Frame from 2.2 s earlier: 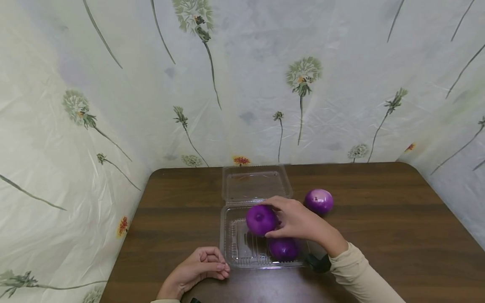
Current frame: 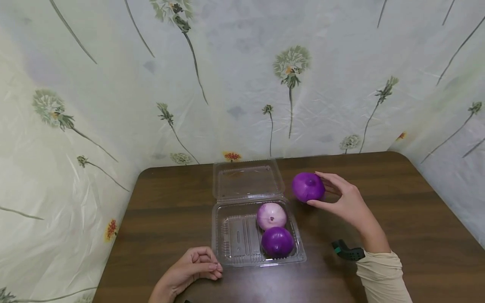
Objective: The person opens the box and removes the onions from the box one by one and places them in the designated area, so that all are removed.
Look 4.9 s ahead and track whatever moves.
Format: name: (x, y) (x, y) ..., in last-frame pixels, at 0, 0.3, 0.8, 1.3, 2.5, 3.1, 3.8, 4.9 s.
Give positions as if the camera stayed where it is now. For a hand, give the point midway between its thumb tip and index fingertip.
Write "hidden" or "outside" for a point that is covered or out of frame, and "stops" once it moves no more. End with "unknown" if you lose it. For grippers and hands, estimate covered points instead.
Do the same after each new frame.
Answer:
purple onion: (308, 188) (319, 186) (330, 186) (343, 188) (353, 196) stops
right hand: (318, 187) (328, 184) (340, 184) (352, 187) (360, 192) stops

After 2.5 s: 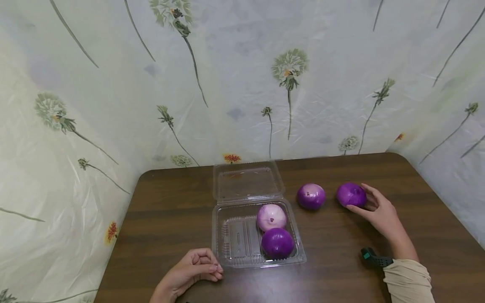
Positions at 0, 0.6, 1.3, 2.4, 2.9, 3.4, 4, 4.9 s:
right hand: (360, 193) (360, 193) (359, 192) (362, 192) (366, 190) (365, 187) (350, 186) (312, 207)

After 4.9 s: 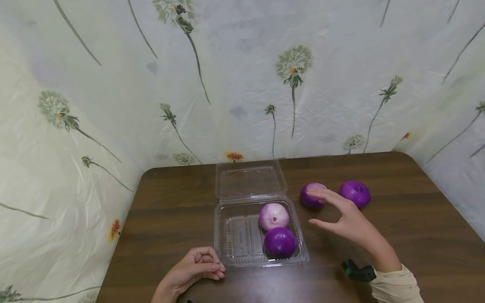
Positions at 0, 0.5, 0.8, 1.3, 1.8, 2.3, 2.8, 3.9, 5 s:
dark purple onion: (280, 243) (280, 243) (280, 243) (277, 245) (274, 245) (273, 244) (271, 240) (289, 219) (316, 221)
right hand: (316, 207) (296, 228) (291, 234) (284, 242) (281, 242) (281, 241) (279, 237) (300, 217) (326, 218)

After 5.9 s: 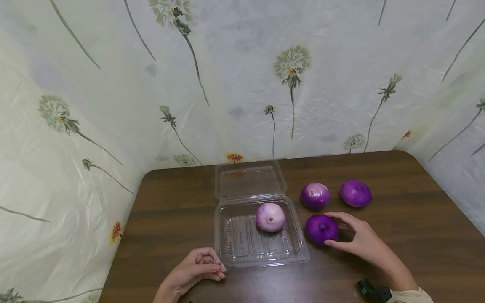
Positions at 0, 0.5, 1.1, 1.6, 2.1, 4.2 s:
right hand: (330, 225) (330, 224) (329, 225) (331, 224) (332, 223) (339, 216)

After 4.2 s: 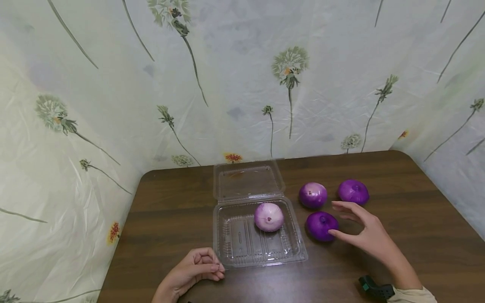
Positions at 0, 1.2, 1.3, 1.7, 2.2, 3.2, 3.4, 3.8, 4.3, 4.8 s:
purple onion with a pale root end: (268, 217) (268, 217) (268, 217) (267, 219) (268, 233) stops
right hand: (337, 215) (284, 206) (282, 206) (275, 214) (280, 228) (277, 234) (276, 234) (275, 235) (275, 235) (275, 230)

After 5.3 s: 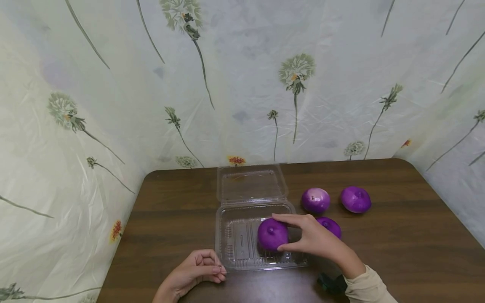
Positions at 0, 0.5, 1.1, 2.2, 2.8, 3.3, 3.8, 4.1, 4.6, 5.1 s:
purple onion with a pale root end: (272, 235) (287, 223) (311, 214) (357, 215) (365, 224) (366, 227) (367, 228) (367, 228) (364, 227) (367, 230)
right hand: (283, 229) (298, 220) (324, 213) (367, 212) (374, 218) (375, 222) stops

